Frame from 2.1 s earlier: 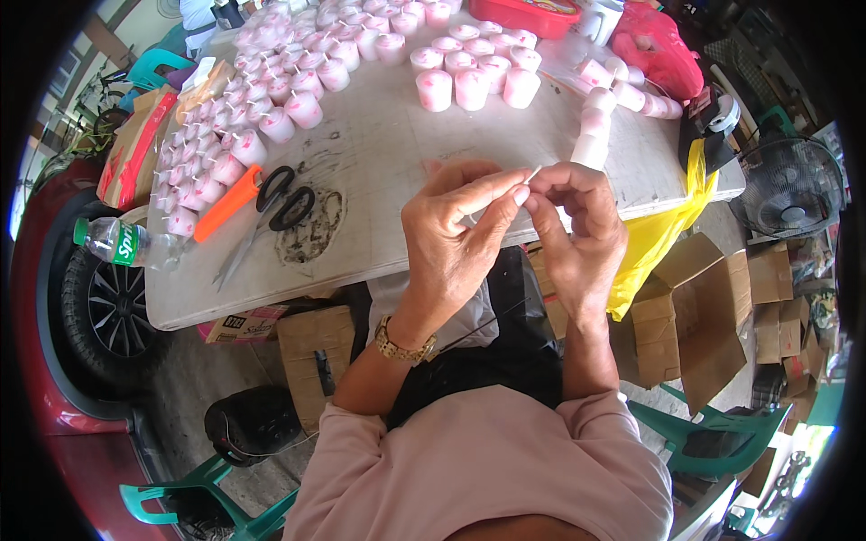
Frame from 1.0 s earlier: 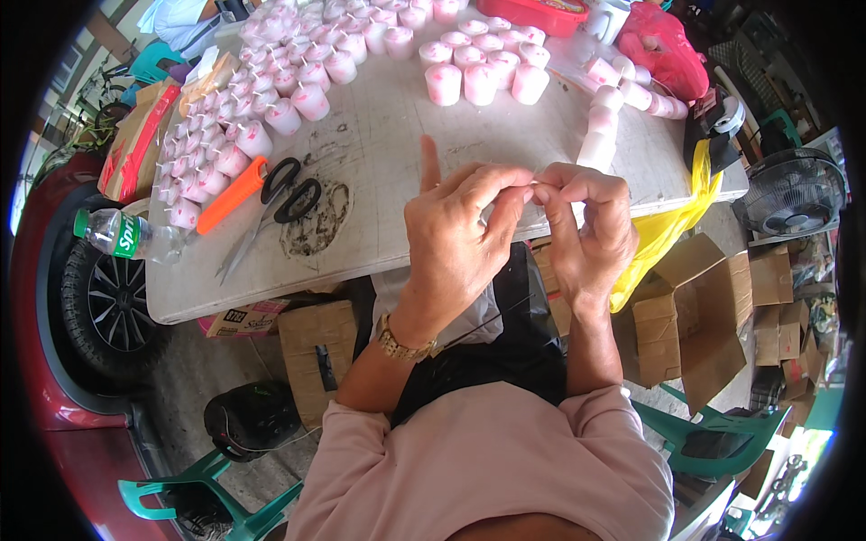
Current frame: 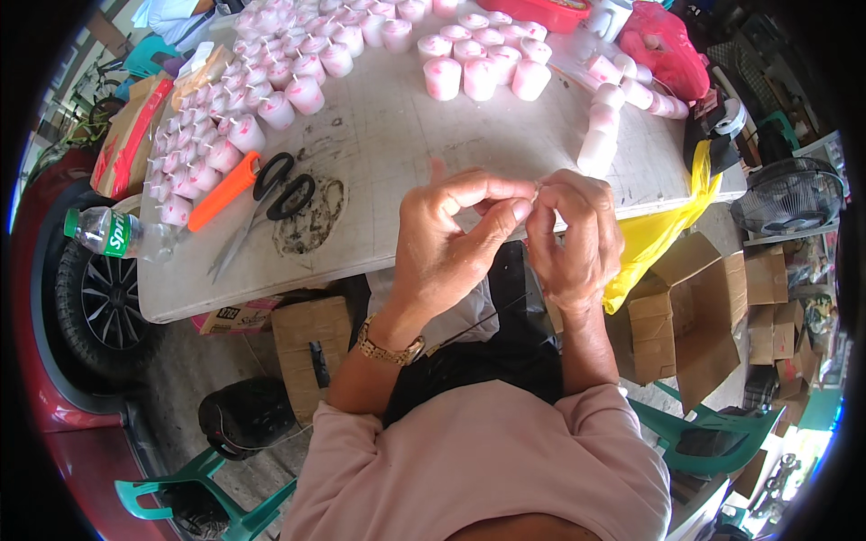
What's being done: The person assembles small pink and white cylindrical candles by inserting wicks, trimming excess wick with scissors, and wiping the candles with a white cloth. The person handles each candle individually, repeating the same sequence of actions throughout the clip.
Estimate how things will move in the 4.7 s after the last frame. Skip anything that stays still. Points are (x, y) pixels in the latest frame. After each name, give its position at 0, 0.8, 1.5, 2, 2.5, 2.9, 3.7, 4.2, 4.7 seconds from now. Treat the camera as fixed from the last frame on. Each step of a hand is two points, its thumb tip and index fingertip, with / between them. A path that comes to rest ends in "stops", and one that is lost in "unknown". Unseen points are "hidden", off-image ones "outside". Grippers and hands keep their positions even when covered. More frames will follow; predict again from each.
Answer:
thin metal rod: (468, 330) (468, 330) (468, 330) (468, 330) (468, 330) (468, 330) (468, 330) (442, 252) (392, 111)
small pink and white candle: (576, 213) (576, 213) (576, 213) (576, 213) (576, 213) (563, 171) (380, 236) (368, 234) (456, 311)
left hand: (521, 204)/(525, 193) (535, 214)/(539, 206) (537, 212)/(538, 207) (521, 199)/(522, 199) (503, 187)/(507, 187) (560, 197)/(568, 153) (415, 219)/(409, 204) (400, 222)/(402, 207) (482, 312)/(476, 286)
right hand: (538, 192)/(548, 184) (545, 198)/(562, 194) (548, 199)/(563, 193) (562, 208)/(581, 182) (556, 201)/(562, 180) (610, 169)/(599, 162) (473, 294)/(473, 284) (561, 339)/(550, 338) (483, 141)/(452, 126)

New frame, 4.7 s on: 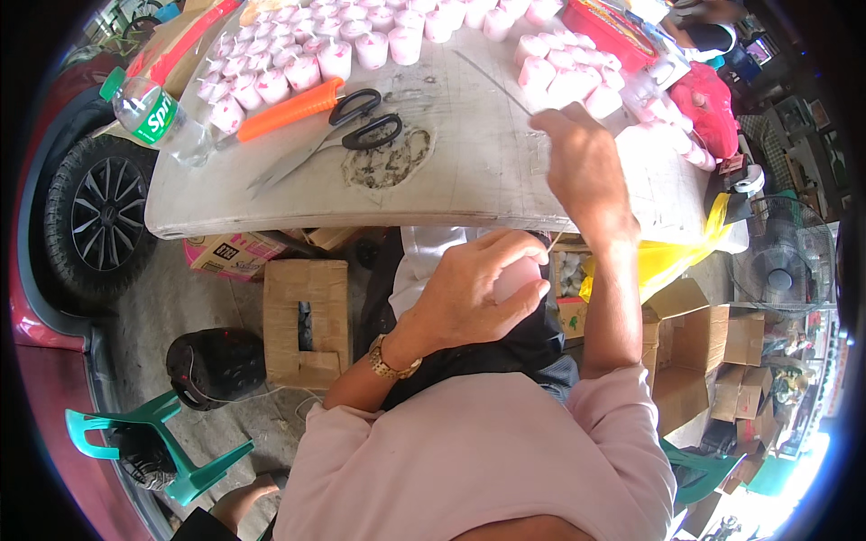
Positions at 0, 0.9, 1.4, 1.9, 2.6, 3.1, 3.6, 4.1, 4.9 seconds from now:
white cloth: (426, 260) (471, 308) (525, 284) (563, 295) (538, 299) (554, 278) (553, 282) (549, 279) (436, 267)
thin metal rod: (498, 87) (478, 114) stops
small pink and white candle: (516, 279) (496, 229) (503, 227) (502, 233) (516, 243) (529, 222) (526, 232) (527, 224) hidden
left hand: (538, 284)/(538, 259) (527, 235)/(527, 215) (531, 235)/(532, 220) (533, 238)/(529, 218) (540, 271)/(537, 212) (558, 225)/(545, 210) (550, 235)/(546, 227) (550, 232)/(545, 220) (531, 255)/(530, 233)
right hand: (561, 139)/(537, 118) (502, 266)/(501, 250) (538, 286)/(531, 264) (562, 282)/(550, 257) (542, 238)/(536, 212) (553, 217)/(551, 194) (565, 213)/(559, 189) (571, 218)/(561, 190) (524, 233)/(508, 198)

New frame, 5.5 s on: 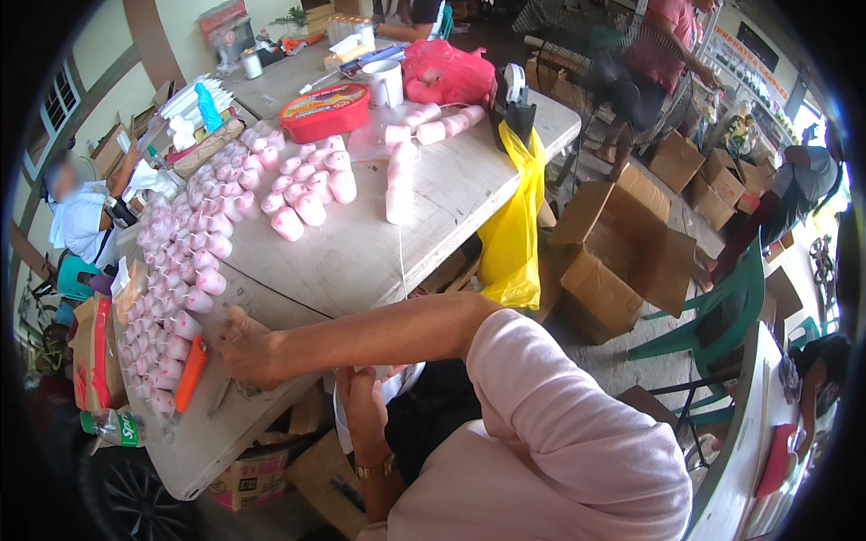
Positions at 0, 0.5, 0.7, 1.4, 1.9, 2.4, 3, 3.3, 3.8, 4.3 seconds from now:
black-handled scissors: (230, 379) (266, 277) (328, 270) (331, 320) (383, 312) (377, 327) (439, 308) (458, 328) (444, 371) (429, 371)
small pink and white candle: hidden (364, 359) (367, 357) (372, 345) (375, 337) (377, 344) (399, 380) (406, 400) (370, 405) (375, 404)
left hand: (364, 368)/(363, 340) (356, 346)/(378, 346) (361, 342)/(373, 338) (382, 330)/(364, 329) (389, 332)/(371, 330) (382, 332)/(367, 330) (381, 368)/(400, 361) (399, 384)/(416, 373) (351, 396)/(376, 341) (358, 396)/(383, 342)
right hand: (262, 373)/(245, 361) (289, 299)/(276, 294) (338, 276)/(326, 279) (353, 313)/(354, 294) (363, 318)/(355, 308) (369, 318)/(360, 303) (466, 339)/(425, 292) (484, 364)/(449, 330) (501, 406)/(459, 378) (470, 408)/(433, 378)

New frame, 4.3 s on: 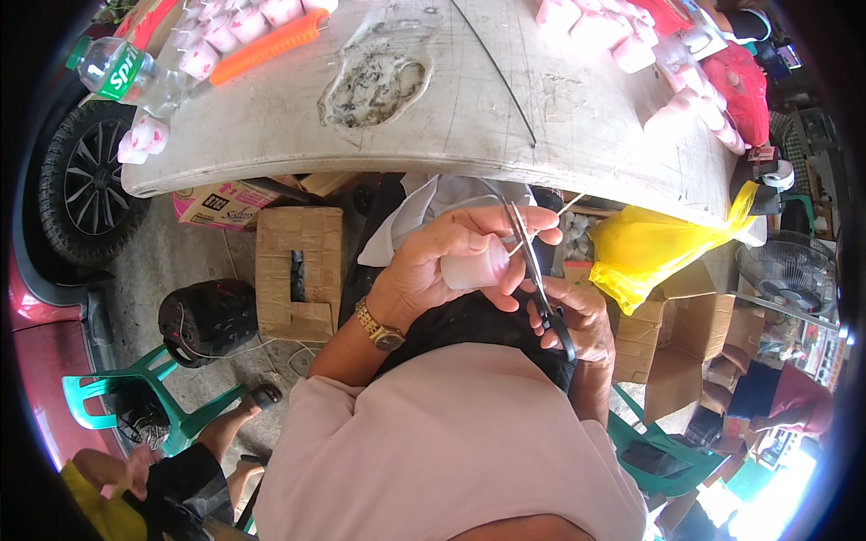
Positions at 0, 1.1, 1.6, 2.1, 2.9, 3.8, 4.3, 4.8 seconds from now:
black-handled scissors: (536, 277) (545, 63) stops
small pink and white candle: (474, 265) (471, 234) outside hidden hidden hidden hidden hidden
left hand: (472, 243)/(542, 214) (499, 220)/(548, 190) outside (627, 206)/(662, 191) (640, 198)/(649, 184) (643, 177)/(639, 168) (634, 159)/(645, 160) (636, 169)/(643, 162)
right hand: (528, 344)/(525, 284) (564, 196)/(558, 180) (592, 203)/(594, 190) (645, 205)/(666, 200) (661, 190)/(667, 190) (646, 185)/(659, 171) (653, 173)/(661, 165) (645, 176)/(661, 170)

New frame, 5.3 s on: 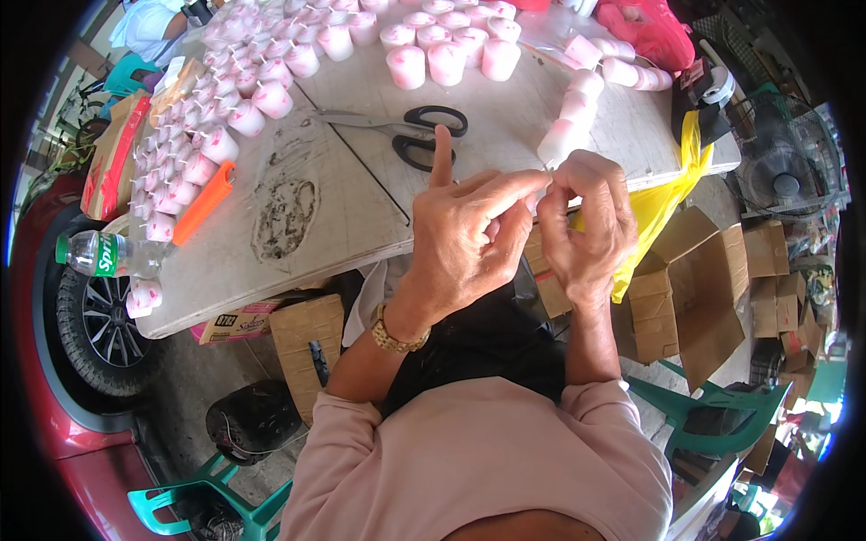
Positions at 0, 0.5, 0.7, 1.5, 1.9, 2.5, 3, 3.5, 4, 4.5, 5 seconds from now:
white cloth: (376, 295) (376, 295) (376, 295) (376, 295) (376, 295) (460, 364) (438, 366) (389, 351) (281, 365) (364, 302) (341, 268)
small pink and white candle: (559, 142) (559, 142) (559, 142) (554, 170) (398, 233) (365, 172) (370, 163) (401, 316) (426, 307) (386, 257) (410, 257)
left hand: (519, 201)/(541, 180) (507, 197)/(535, 180) (500, 196)/(521, 190) (536, 183)/(551, 152) (417, 232)/(411, 184) (388, 172)/(378, 135) (395, 170)/(385, 130) (447, 315)/(424, 261) (497, 277)/(428, 236) (458, 212)/(362, 176) (469, 220)/(404, 177)
right hand: (551, 187)/(557, 171) (569, 187)/(574, 172) (573, 190)/(575, 179) (587, 147)/(575, 127) (505, 254)/(507, 251) (573, 308)/(547, 259) (518, 311)/(495, 260) (533, 252)/(481, 213) (517, 231)/(473, 202) (546, 212)/(493, 189) (560, 238)/(499, 193)

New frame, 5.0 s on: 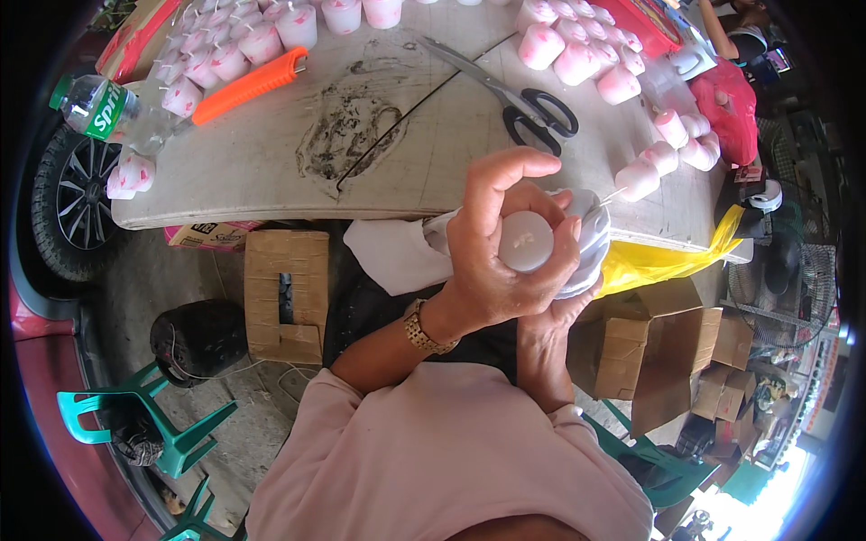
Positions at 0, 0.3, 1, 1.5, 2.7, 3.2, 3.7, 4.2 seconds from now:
white cloth: (579, 250) (582, 251) (562, 254) (576, 254) (575, 251) (552, 249) (566, 261) (583, 264)
small pink and white candle: (525, 241) (525, 241) (480, 217) (514, 239) (513, 239) (500, 257) (513, 324) (517, 322)
left hand: (565, 223)/(543, 157) (564, 228)/(551, 165) (533, 192)/(493, 134) (555, 233)/(547, 173) (552, 236)/(551, 185) (515, 255)/(515, 206) (503, 351)/(544, 318) (508, 348)/(544, 304)
right hand: (613, 268)/(574, 204) (608, 264)/(574, 207) (614, 270)/(579, 214) (620, 283)/(577, 217) (620, 271)/(581, 209) (575, 228)/(557, 202) (589, 226)/(576, 208) (593, 222)/(578, 207)

